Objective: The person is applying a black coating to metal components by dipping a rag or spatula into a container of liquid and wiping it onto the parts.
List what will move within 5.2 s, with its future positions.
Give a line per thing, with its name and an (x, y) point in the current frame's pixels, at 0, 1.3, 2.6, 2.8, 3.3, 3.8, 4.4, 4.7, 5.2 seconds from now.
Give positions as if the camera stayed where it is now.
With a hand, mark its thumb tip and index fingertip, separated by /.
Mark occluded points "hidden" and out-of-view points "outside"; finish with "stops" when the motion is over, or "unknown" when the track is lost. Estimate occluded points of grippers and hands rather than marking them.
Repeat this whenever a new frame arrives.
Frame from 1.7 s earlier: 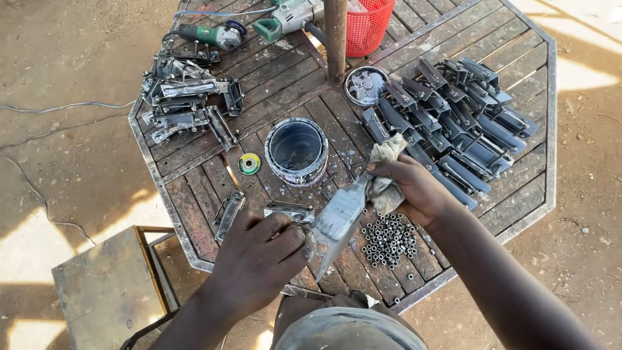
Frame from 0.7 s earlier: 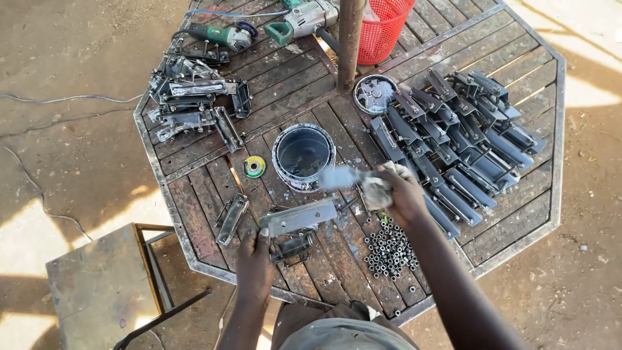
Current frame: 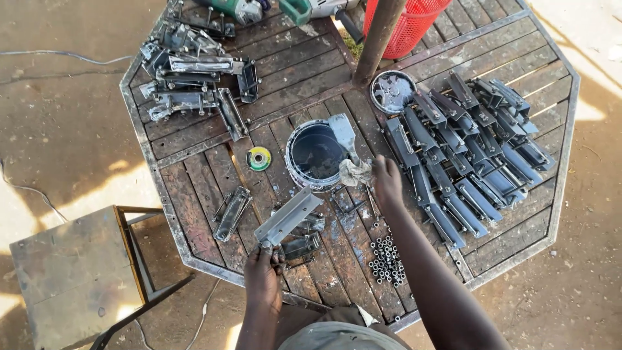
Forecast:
gray metal channel bracket: (288, 219) (322, 208) (328, 211) (335, 212) (336, 264) (327, 252) (319, 244) (322, 246) (286, 236)
thin metal plate with two long bolts: (350, 206) (366, 214) (349, 209) (335, 194) (336, 240) (332, 222) (370, 200) stops
left hand: (270, 248)/(274, 245) (318, 246)/(316, 253) (322, 252)/(321, 260) (326, 252)/(326, 261) (323, 270)/(327, 279) (297, 251)/(304, 255) (334, 251)/(341, 251) (329, 246)/(325, 249) (294, 256)/(256, 238)
right hand: (378, 159)/(371, 169) (382, 230)/(370, 224) (377, 239)/(360, 220) (366, 238)/(362, 212) (353, 260)/(342, 244) (348, 258)/(352, 251) (334, 260)/(338, 266) (323, 278)/(330, 270) (356, 161)/(377, 156)

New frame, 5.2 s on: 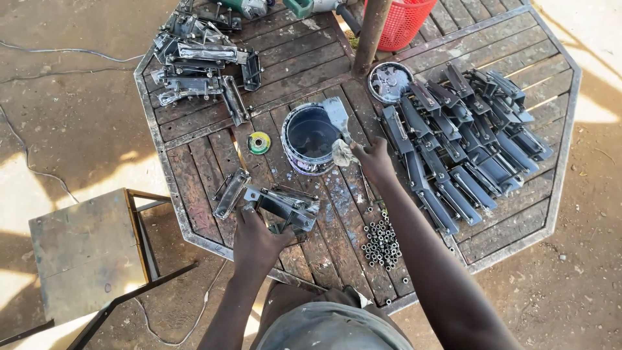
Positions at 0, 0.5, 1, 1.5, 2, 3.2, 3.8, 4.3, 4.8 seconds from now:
paint brush with rag-wrapped handle: (342, 134) (336, 97) (315, 122) (345, 127) (381, 150) (379, 176) (378, 182) (389, 187) (365, 207)
gray metal channel bracket: (280, 208) (259, 189) (259, 182) (259, 188) (266, 177) (289, 160) (291, 161) (289, 169) (321, 185)
left hand: (286, 227)/(252, 210) (273, 207)/(234, 195) (274, 199)/(239, 189) (274, 210)/(235, 194) (284, 208)/(233, 179) (308, 198)/(261, 167) (307, 196)/(264, 167) (301, 187)/(269, 166) (323, 177)/(297, 169)
right hand: (350, 143)/(372, 141) (357, 111)/(355, 96) (319, 129)/(320, 118) (367, 119)/(374, 114) (401, 144)/(397, 149) (394, 166)/(390, 173) (395, 175)/(390, 181) (397, 196)/(392, 195) (363, 213)/(361, 201)

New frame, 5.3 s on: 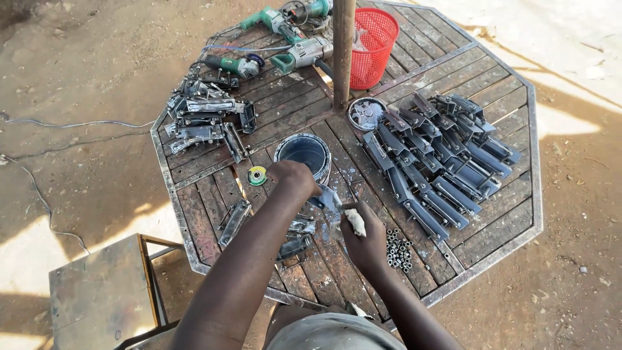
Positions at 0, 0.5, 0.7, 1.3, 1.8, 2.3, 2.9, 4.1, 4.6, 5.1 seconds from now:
paint brush with rag-wrapped handle: (343, 211) (358, 215) (369, 210) (370, 216) (349, 235) (343, 171) (329, 155) stops
gray metal channel bracket: (315, 196) (307, 197) (297, 183) (288, 203) (285, 203) (270, 227) (263, 216) (305, 210) (314, 207) (315, 211)
thin metal plate with two long bolts: (354, 199) (354, 199) (354, 199) (354, 199) (354, 199) (354, 199) (354, 199) (357, 201) (347, 208) (334, 213)
left hand: (318, 192)/(291, 181) (315, 195)/(282, 184) (311, 195)/(277, 173) (293, 224)/(263, 196) (296, 231)/(264, 200) (282, 245)/(248, 235) (278, 231)/(241, 224) (294, 206)/(312, 231) (302, 201)/(316, 228) (304, 204)/(313, 230)
right hand: (343, 217)/(343, 208) (358, 226)/(357, 212) (379, 216)/(373, 214) (391, 213)/(385, 218) (369, 227)/(365, 233) (360, 182)/(356, 180) (368, 150)/(350, 159) (364, 211)/(355, 201) (356, 220)/(342, 208) (345, 220)/(332, 211)

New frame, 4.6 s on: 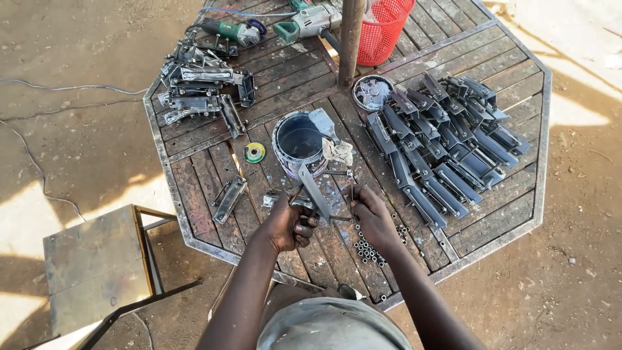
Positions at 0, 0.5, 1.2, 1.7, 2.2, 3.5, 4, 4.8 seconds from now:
gray metal channel bracket: (314, 192) (314, 197) (316, 198) (316, 197) (321, 197) (399, 165) (478, 42) (461, 72)
thin metal plate with two long bolts: (348, 195) (334, 201) (332, 202) (331, 203) (331, 201) hidden hidden hidden
left hand: (301, 186)/(314, 214) (303, 189)/(312, 216) (304, 189)/(310, 216) (303, 190)/(308, 215) (311, 186)/(315, 213) (316, 210)/(326, 219) unknown
right hand: (356, 209)/(343, 196) (345, 208)/(332, 199) (337, 209)/(339, 201) (334, 209)/(335, 202) (332, 207)/(343, 206) (400, 173)/(405, 164) (472, 49)/(485, 52) (439, 118)/(440, 121)

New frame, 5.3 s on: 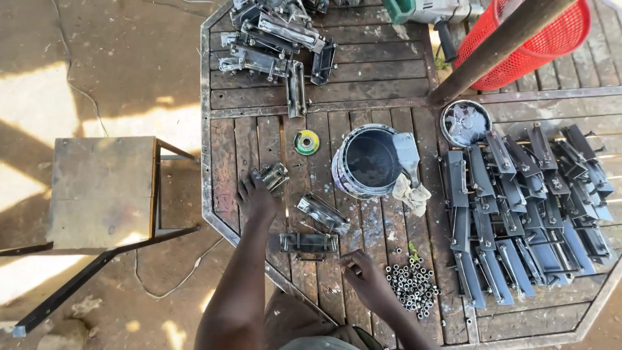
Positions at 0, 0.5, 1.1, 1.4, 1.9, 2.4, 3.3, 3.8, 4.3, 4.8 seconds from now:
paint brush with rag-wrapped handle: (410, 175) (410, 175) (410, 175) (410, 175) (410, 175) (410, 175) (410, 175) (409, 167) (448, 143) (417, 169)
gray metal channel bracket: (267, 181) (282, 190) (297, 211) (305, 210) (282, 205) (276, 200) (310, 207) (295, 200) (281, 187) (282, 182)
thin metal plate with two long bolts: hidden hidden (321, 196) (326, 191) (309, 193) (294, 192) (249, 170) stops
left hand: (278, 197)/(252, 177) (299, 197)/(280, 195) (289, 198)/(292, 197) (298, 194)/(301, 201) (274, 203)/(276, 202) (269, 197)/(274, 194) (303, 225)/(307, 219) (292, 232)/(291, 224) (278, 215)/(281, 215) (283, 206)/(282, 206)
right hand: (347, 270)/(342, 263) (303, 223)/(300, 215) (304, 215)/(302, 208) (319, 200)/(315, 202) (293, 219)/(299, 217) (279, 220)/(284, 220) (316, 189)/(333, 178) (405, 180)/(432, 181) (449, 172)/(464, 161) (422, 156)/(426, 157)

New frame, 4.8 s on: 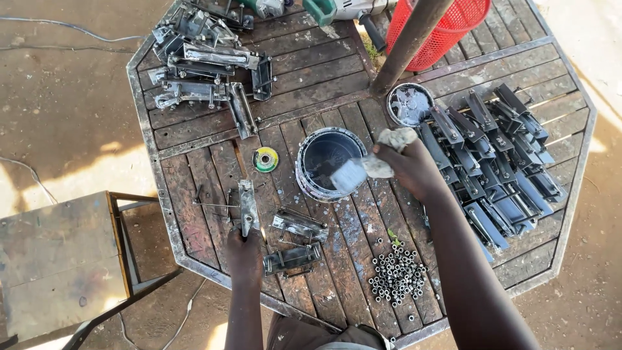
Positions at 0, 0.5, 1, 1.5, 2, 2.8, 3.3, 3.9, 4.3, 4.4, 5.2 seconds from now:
paint brush with rag-wrapped handle: (371, 163) (325, 150) (333, 155) (336, 155) (351, 155) (373, 162) (380, 148) (377, 147) (381, 149) (392, 145) (367, 157)
gray metal channel bracket: (248, 207) (243, 211) (241, 209) (246, 213) (250, 213) (268, 197) (292, 178) (317, 171) (316, 170) stops
left hand: (255, 231)/(254, 231) (241, 236)/(242, 242) (236, 235)/(242, 236) (237, 237)/(244, 238) (236, 237)/(240, 241) (246, 223)/(252, 229) (267, 201)/(269, 195) (288, 180)/(293, 174) (284, 181)/(289, 173) (281, 180)/(285, 172) (287, 181)/(290, 174)
right hand: (372, 150)/(376, 149) (325, 154)/(323, 139) (328, 158)/(334, 142) (332, 154)/(339, 140) (357, 138)/(361, 149) (386, 146)/(383, 151) (397, 134)/(393, 138) (389, 133)/(385, 136) (397, 134)/(393, 138) (408, 132)/(405, 135) (379, 140)/(374, 143)

